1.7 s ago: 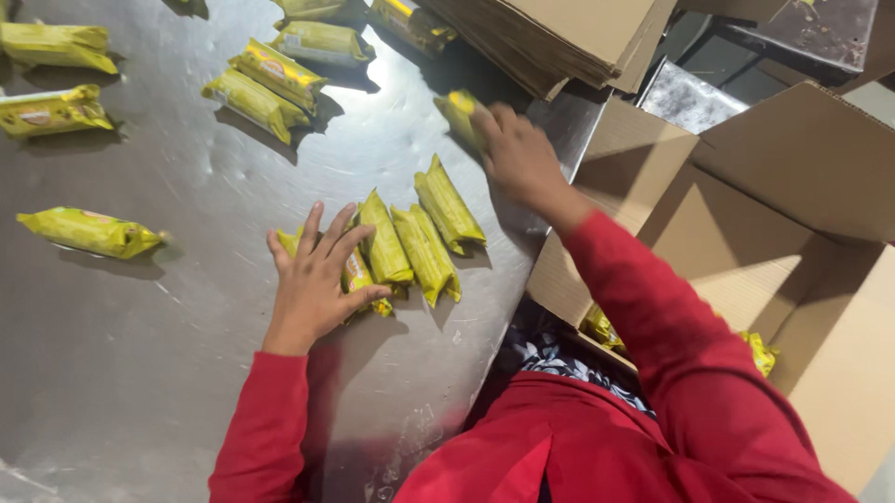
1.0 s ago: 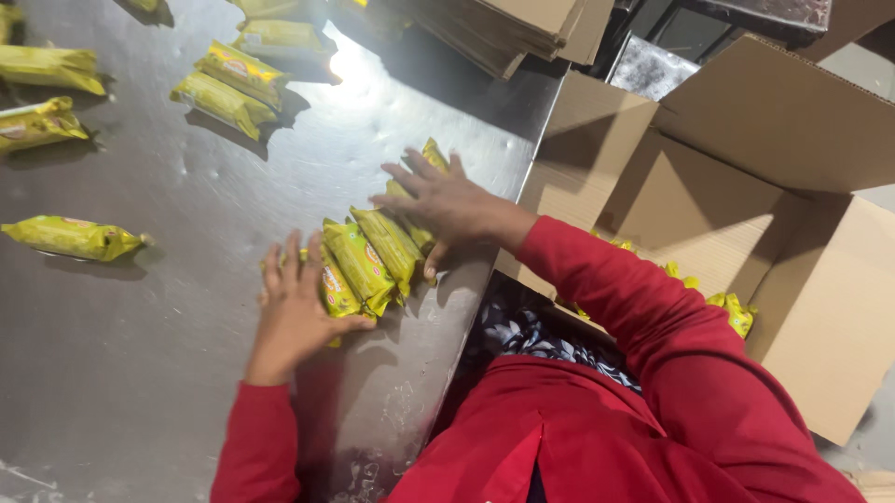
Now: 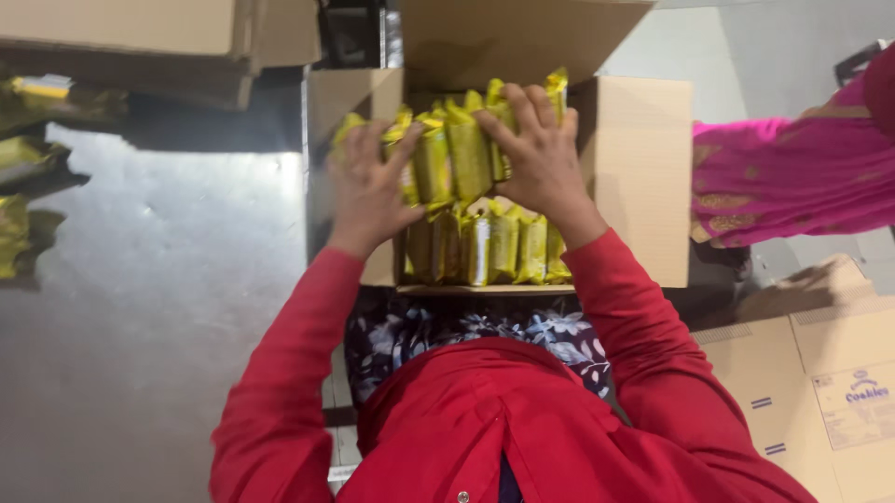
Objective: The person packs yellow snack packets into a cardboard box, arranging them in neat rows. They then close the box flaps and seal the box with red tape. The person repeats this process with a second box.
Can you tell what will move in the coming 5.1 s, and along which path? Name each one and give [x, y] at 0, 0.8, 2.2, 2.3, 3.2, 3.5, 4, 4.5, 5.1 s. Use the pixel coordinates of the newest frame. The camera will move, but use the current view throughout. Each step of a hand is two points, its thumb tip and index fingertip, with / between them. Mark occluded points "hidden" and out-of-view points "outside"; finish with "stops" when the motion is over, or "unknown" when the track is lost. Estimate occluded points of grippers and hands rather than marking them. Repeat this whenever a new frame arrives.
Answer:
row of yellow snack packets: [450, 147] [495, 172] [495, 184] stops
row of yellow snack packets: hidden hidden hidden hidden [153, 230] [133, 253] [154, 250] [164, 265] [179, 294]
yellow snack packet: [555, 101] [569, 162] [574, 191] stops
yellow snack packet: outside outside outside outside outside outside outside outside [179, 334]
pair of yellow snack packets: outside outside outside outside [23, 237] [117, 282] [194, 279] [197, 292] [202, 297]
yellow snack packet: hidden hidden [77, 107] [114, 131] [119, 268] [119, 268] [163, 243] [180, 251] [205, 266]
left hand: [420, 214]/[413, 133] [491, 207]/[477, 144] [111, 110]/[65, 86] [162, 134]/[121, 105] [57, 202]/[20, 199] [133, 268]/[97, 256] [239, 283]/[200, 252] outside [235, 334]/[142, 260]
right hand: [481, 185]/[481, 116] [500, 198]/[523, 151] [315, 218]/[302, 188] [273, 205]/[254, 171] [230, 302]/[193, 245] [218, 276]/[196, 216] [244, 271]/[220, 225] [255, 273]/[234, 230] [295, 289]/[221, 215]

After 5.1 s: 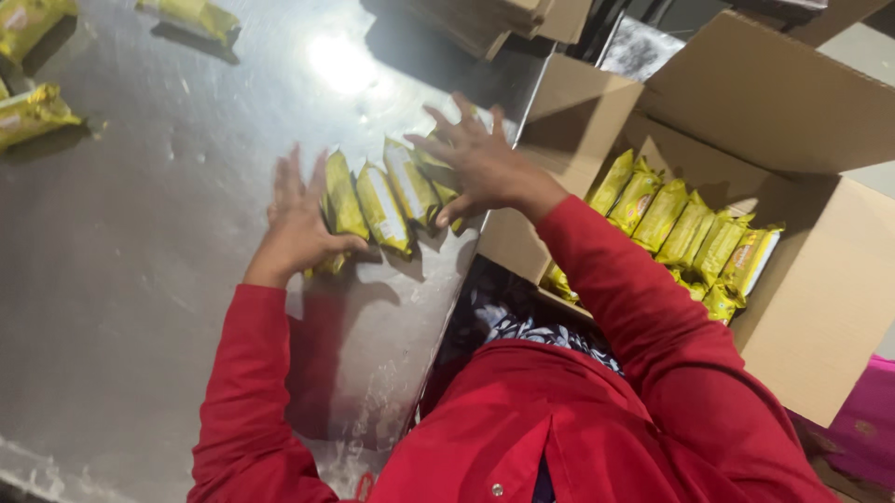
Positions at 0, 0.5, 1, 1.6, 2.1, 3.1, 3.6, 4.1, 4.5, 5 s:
flat cardboard sheet: outside outside outside outside outside outside outside outside outside [716, 182]
row of yellow snack packets: [387, 200] [382, 189] [443, 161] [693, 144] [679, 146] [708, 139] [708, 139] [708, 139] [708, 139] hidden
yellow snack packet: [319, 231] [309, 217] [356, 171] [616, 106] [608, 107] hidden hidden hidden hidden hidden
pair of yellow snack packets: [364, 207] [359, 199] [417, 171] [657, 127] [650, 131] hidden hidden hidden hidden hidden
yellow snack packet: [410, 182] [416, 164] [489, 145] [737, 147] [723, 152] hidden hidden hidden hidden hidden
left hand: [370, 252]/[324, 151] [382, 259]/[344, 165] [430, 213]/[414, 137] [637, 161]/[690, 98] [642, 177]/[663, 123] [665, 132]/[717, 94] outside outside outside [555, 51]/outside
right hand: [443, 234]/[408, 137] [429, 229]/[383, 123] [490, 191]/[470, 116] [708, 192]/[744, 131] [690, 205]/[704, 193] [669, 173]/[701, 142] [565, 107]/[582, 55] [495, 19]/outside outside [738, 322]/[735, 312]

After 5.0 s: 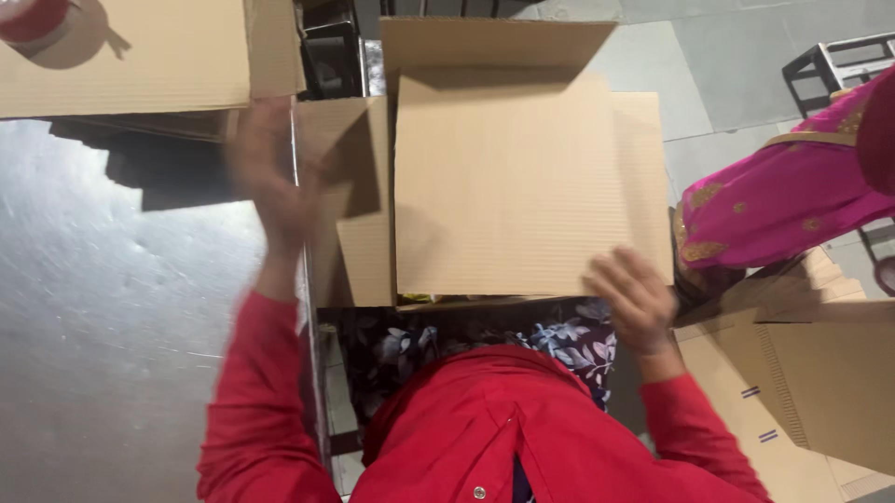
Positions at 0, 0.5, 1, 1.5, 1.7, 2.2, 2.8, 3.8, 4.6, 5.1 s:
cardboard box: [489, 196] [478, 197] [483, 194] [484, 175] [488, 104] [489, 106] [491, 164] [510, 178] [515, 146] [509, 151]
flat cardboard sheet: [510, 189] [479, 200] [466, 135] stops
left hand: [318, 145]/[280, 99] [471, 321]/[490, 282] [472, 312]/[496, 284] [474, 281]/[498, 257] [471, 215]/[492, 189] [432, 262]/[431, 260] [423, 223]/[430, 215] [476, 294]/[430, 223] [470, 261]/[494, 203] [472, 263]/[498, 204]
right hand: [596, 279]/[589, 273] [524, 141]/[506, 108] [474, 217]/[476, 169] [470, 193]/[479, 151] [473, 116]/[483, 74] [474, 112]/[483, 71] [473, 175]/[482, 138] [489, 185]/[488, 147] [614, 240]/[634, 219] [687, 223]/[709, 210]

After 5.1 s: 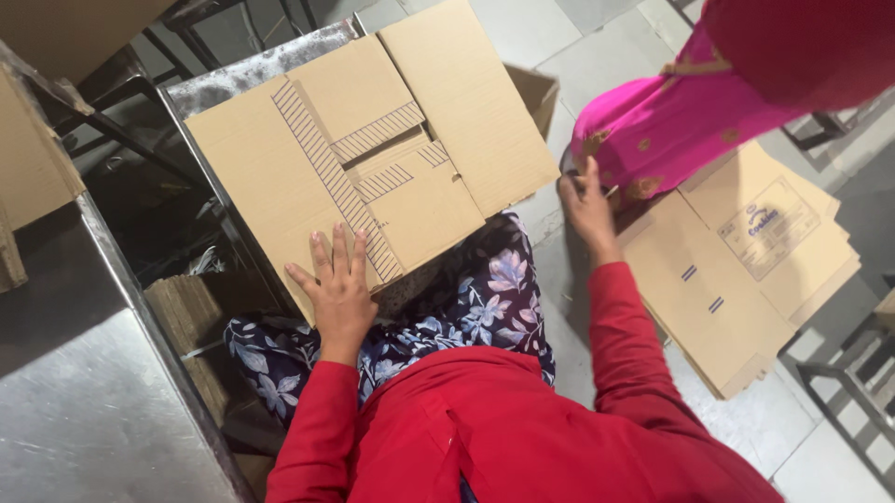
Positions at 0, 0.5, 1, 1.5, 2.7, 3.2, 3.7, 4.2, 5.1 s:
cardboard box: [357, 170] [345, 176] [360, 199] [383, 181] [356, 198] [332, 178] [326, 190] [329, 174] [329, 174]
red tape roll: outside outside outside outside [274, 156] [352, 175] [358, 162] [345, 181] [351, 183]
small metal cutter: hidden hidden hidden hidden hidden hidden [339, 122] [331, 165] hidden
left hand: [363, 297]/[362, 231] [359, 298]/[360, 241] [406, 296]/[411, 263] [444, 290]/[442, 274] [416, 285]/[421, 250] [394, 286]/[394, 248] [392, 294]/[394, 251] [396, 280]/[390, 253] [357, 158]/[346, 161]
right hand: [565, 180]/[583, 158] [401, 287]/[392, 253] [218, 257]/[209, 240] outside [277, 148]/[268, 121] [345, 172]/[342, 159] [367, 165]/[358, 149] [351, 188]/[348, 175] [352, 194]/[350, 171]

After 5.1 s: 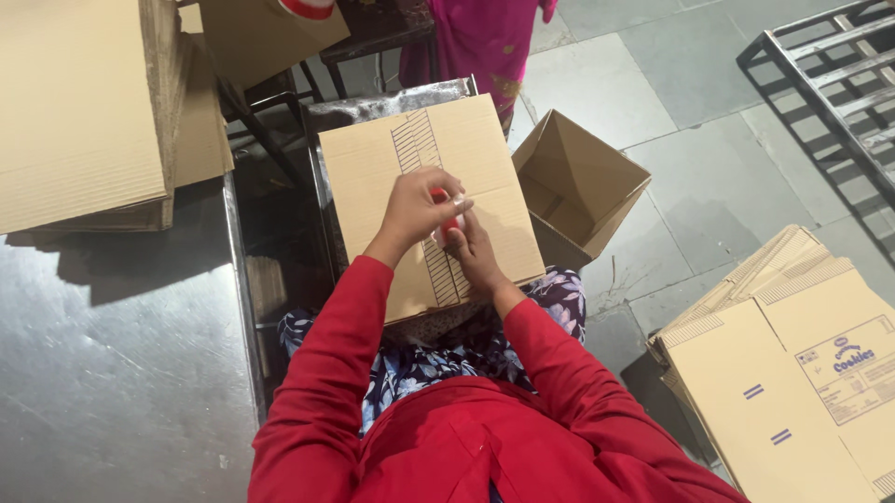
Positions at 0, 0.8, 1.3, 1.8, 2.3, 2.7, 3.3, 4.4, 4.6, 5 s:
cardboard box: [427, 210] [427, 210] [427, 210] [427, 210] [427, 210] [435, 209] [427, 192] [404, 135] stops
red tape roll: [447, 217] [441, 213] [428, 180] [420, 138] [422, 137] [418, 141] [468, 274] [435, 266] [431, 268] [428, 265]
small metal cutter: hidden hidden hidden hidden hidden hidden hidden hidden [371, 237] [428, 281]
left hand: [467, 198]/[457, 199] [439, 193]/[434, 194] [420, 129]/[413, 131] [408, 129]/[403, 128] [379, 70]/[379, 71] [428, 282]/[432, 268] [430, 284]/[431, 278] [399, 212]/[393, 194] [366, 221]/[368, 207] [422, 270]/[439, 263]
right hand: [450, 227]/[449, 206] [445, 224]/[448, 224] [425, 223]/[438, 202] [424, 193]/[439, 167] [420, 187]/[438, 165] [418, 179]/[434, 158] [475, 262]/[472, 262] [438, 245]/[446, 256] [437, 248]/[451, 253] [425, 297]/[423, 275]

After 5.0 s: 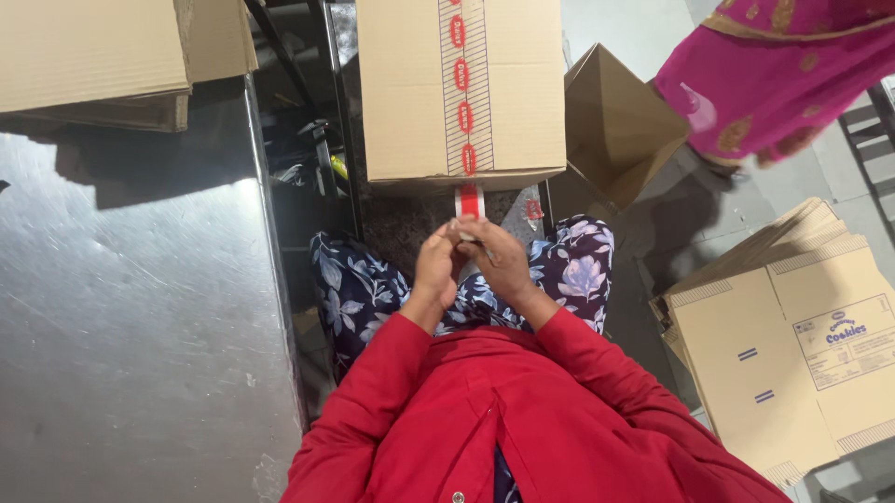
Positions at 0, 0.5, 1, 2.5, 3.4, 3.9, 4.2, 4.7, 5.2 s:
red tape roll: [470, 212] [463, 215] [464, 233] [438, 267] [437, 261] [448, 237] [427, 237] [433, 226] [210, 165]
left hand: [454, 221]/[471, 217] [465, 214]/[440, 193] [458, 209]/[458, 207] [447, 240]/[443, 238] [445, 258]/[443, 254] [453, 248]/[450, 243] [413, 215]/[407, 216] [403, 211]/[407, 177] [174, 185]/[169, 178]
right hand: [460, 246]/[461, 224] [473, 221]/[467, 214] [455, 204]/[447, 200] [461, 228]/[463, 224] [467, 221]/[459, 210] [465, 237]/[458, 231] [440, 249]/[451, 222] [441, 267]/[443, 245] [446, 258]/[442, 239]

